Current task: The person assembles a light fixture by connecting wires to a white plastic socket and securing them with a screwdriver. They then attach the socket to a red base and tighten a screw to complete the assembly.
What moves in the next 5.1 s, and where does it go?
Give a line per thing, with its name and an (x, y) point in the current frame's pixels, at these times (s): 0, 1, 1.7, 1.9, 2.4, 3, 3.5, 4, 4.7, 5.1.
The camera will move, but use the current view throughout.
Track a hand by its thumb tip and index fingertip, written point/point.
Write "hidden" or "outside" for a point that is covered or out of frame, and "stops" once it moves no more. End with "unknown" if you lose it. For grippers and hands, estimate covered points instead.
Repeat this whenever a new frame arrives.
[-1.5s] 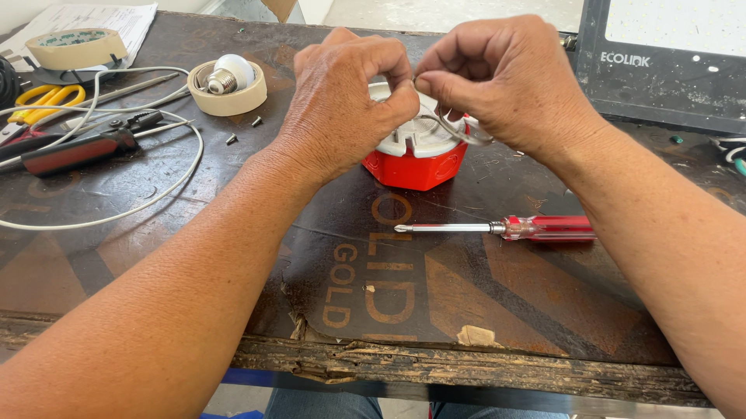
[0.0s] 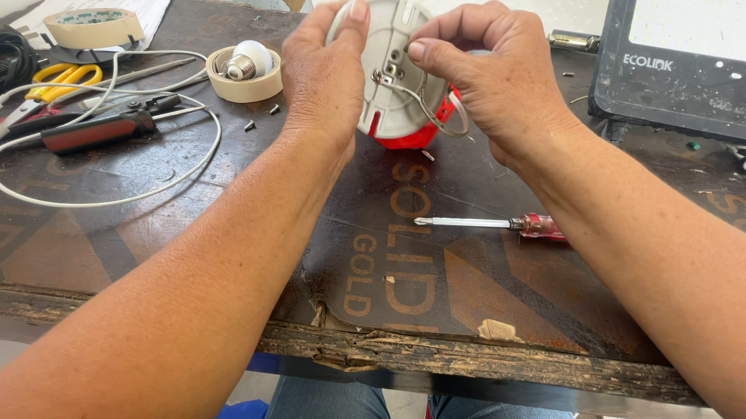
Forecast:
white round light socket: (390, 68) (444, 50) (434, 47) (409, 38) (375, 34) (389, 40) (394, 41) stops
red-handled screwdriver: (515, 223) (515, 223) (515, 223) (515, 223) (591, 92) (520, 43) (524, 44) (514, 41) (510, 70) (510, 60)
white two-core electrical cord: (462, 128) (526, 132) (534, 134) (558, 138) stops
left hand: (357, 8)/(368, 10) (437, 33)/outside (451, 53)/outside (415, 42)/(389, 2) (377, 25)/outside (390, 32)/outside (395, 35)/outside (394, 36)/outside (375, 7)/(369, 7) (377, 2)/outside
right hand: (415, 52)/(416, 47) (464, 65)/(467, 55) (449, 62)/(478, 51) (528, 98)/(552, 79) (607, 112)/(607, 94) (531, 80)/(564, 37) (538, 75)/(550, 34) (541, 69)/(532, 33) (509, 99)/(541, 88) (512, 85)/(551, 75)

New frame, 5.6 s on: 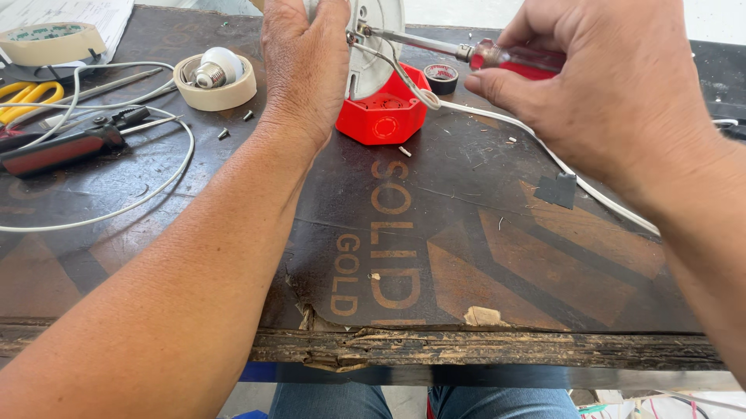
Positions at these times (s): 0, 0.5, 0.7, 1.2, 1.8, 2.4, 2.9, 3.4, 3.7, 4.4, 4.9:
white round light socket: (364, 35) (356, 23) (348, 20) (360, 30) (357, 33) (359, 35) (354, 33) (358, 40) stops
red-handled screwdriver: (469, 54) (464, 51) (456, 46) (456, 79) (447, 88) (451, 76) (453, 75) (462, 64) (447, 80) (452, 72) (462, 68)
right hand: (476, 82)/(506, 68) (466, 91)/(490, 79) (459, 79)/(491, 67) (463, 93)/(472, 105) (457, 92)/(471, 123) (456, 92)/(478, 93) (460, 92)/(478, 91) (468, 88)/(506, 69) (464, 78)/(477, 125) (464, 84)/(492, 110) (466, 95)/(499, 66)

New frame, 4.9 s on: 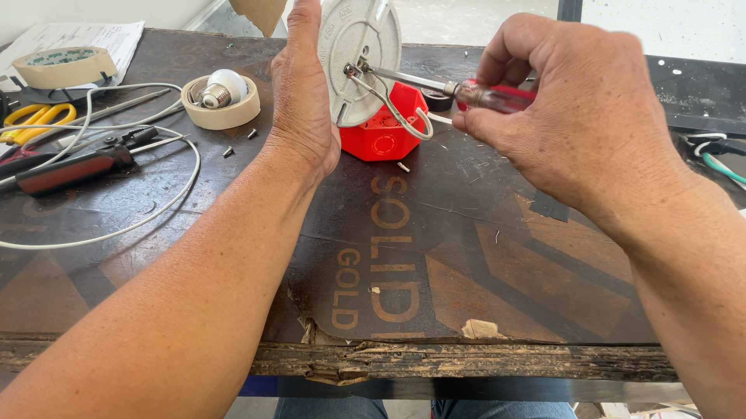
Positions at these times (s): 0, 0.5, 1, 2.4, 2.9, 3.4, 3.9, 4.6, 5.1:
white round light socket: (359, 61) (361, 60) (357, 59) (331, 54) (346, 56) (335, 60) (331, 58) (335, 52) (337, 49)
red-handled screwdriver: (455, 90) (445, 95) (454, 81) (419, 99) (423, 109) (424, 77) (410, 89) (416, 107) (414, 106)
left hand: outside/(346, 6) (309, 4)/(349, 10) outside/(344, 8) outside/(317, 7) outside/(342, 14) outside/(315, 6) outside/(323, 21) outside/(333, 32) outside/(338, 14)
right hand: (460, 113)/(491, 87) (459, 99)/(480, 142) (468, 110)/(493, 85) (419, 129)/(444, 107) (426, 115)/(430, 134) (440, 103)/(457, 74) (400, 79)/(399, 72) (437, 90)/(417, 98) (438, 93)/(407, 94)

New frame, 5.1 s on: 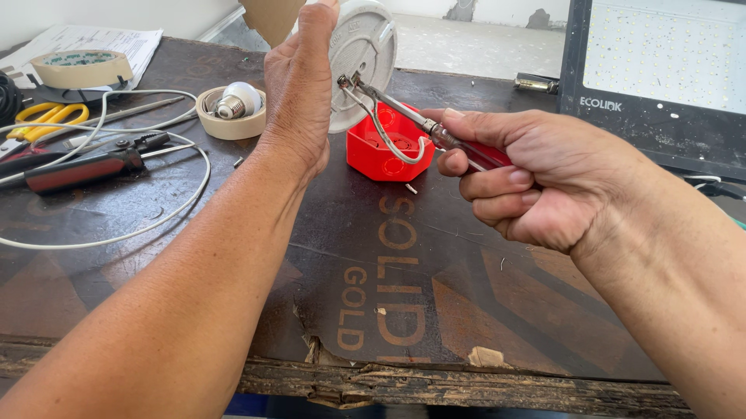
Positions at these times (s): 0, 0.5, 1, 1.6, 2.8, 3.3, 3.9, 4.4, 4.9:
white round light socket: (359, 68) (294, 75) (355, 62) (390, 67) (380, 65) (293, 53) (488, 94) (376, 57) (378, 68)
red-handled screwdriver: (431, 127) (466, 129) (471, 223) stops
white two-core electrical cord: (420, 154) (420, 154) (420, 154) (420, 154) (420, 154) (420, 154) (420, 154) (420, 154) (543, 158)
left hand: (324, 4)/(361, 34) (205, 22)/(274, 18) (356, 55)/(359, 40) (395, 45)/(402, 47) (276, 29)/(370, 21) (205, 48)/(282, 18) outside/(439, 4) (343, 2)/(366, 10) (326, 37)/(338, 44)
right hand: (456, 116)/(424, 115) (488, 152)/(476, 138) (472, 82)/(479, 75) (407, 81)/(438, 87) (581, 40)/(511, 88) (534, 65)/(506, 100) outside/(433, 50) (467, 58)/(462, 67) (522, 167)/(528, 159)

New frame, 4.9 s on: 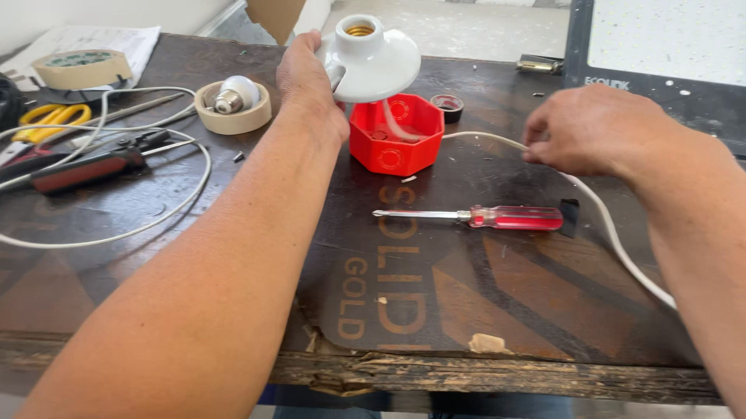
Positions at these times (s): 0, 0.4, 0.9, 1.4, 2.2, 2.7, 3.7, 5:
white round light socket: (366, 61) (377, 79) (380, 82) (400, 96) (414, 117) (427, 110) (437, 78) (412, 114)
red octagonal junction box: (396, 135) (403, 140) (418, 137) (428, 145) (435, 153) (422, 153) (430, 124) (402, 150)
white two-core electrical cord: (530, 149) (467, 144) (470, 139) (473, 134) (473, 134) (473, 134) hidden hidden
left hand: (312, 29)/(325, 35) (332, 49)/(344, 57) (337, 53)/(348, 62) (353, 73)/(366, 68) (384, 85)/(373, 98) (388, 79)/(407, 69) (408, 41)/(426, 73) (384, 193)/(406, 74)
right hand: (511, 159)/(517, 150) (466, 152)/(461, 144) (399, 178)/(433, 97) (433, 179)/(449, 104) (454, 164)/(457, 100) (405, 187)/(463, 78) (442, 132)/(465, 55) (438, 171)/(436, 86)

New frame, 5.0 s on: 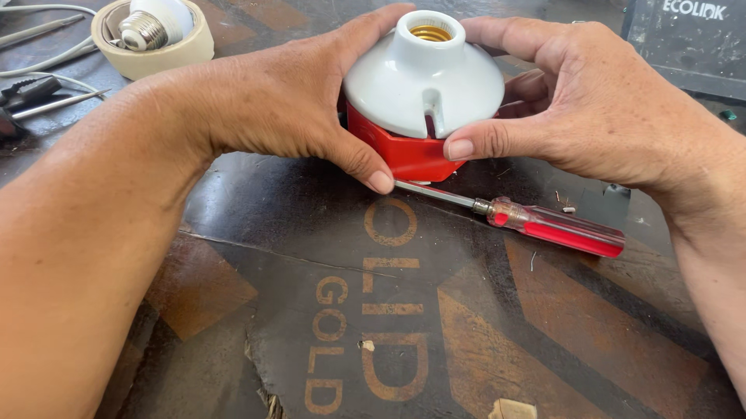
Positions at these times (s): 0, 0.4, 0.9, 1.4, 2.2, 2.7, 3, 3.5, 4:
white round light socket: (424, 77) (446, 87) (452, 84) (445, 96) (446, 97) (445, 101) (447, 103) (448, 99) (448, 97)
red octagonal junction box: (410, 142) (438, 149) (444, 161) stops
left hand: (384, 196)/(416, 14) (420, 195)/(429, 31) (465, 174)/(422, 28) (454, 180)/(404, 40) (456, 166)/(408, 50) (454, 185)/(409, 48) (455, 188)/(413, 50) (465, 184)/(413, 53) (461, 175)/(412, 45)
right hand: (460, 162)/(458, 33) (490, 167)/(471, 43) (492, 158)/(462, 45) (483, 182)/(470, 62) (475, 172)/(467, 64) (478, 171)/(471, 73) (478, 176)/(473, 74) (481, 176)/(471, 60) (471, 165)/(480, 62)

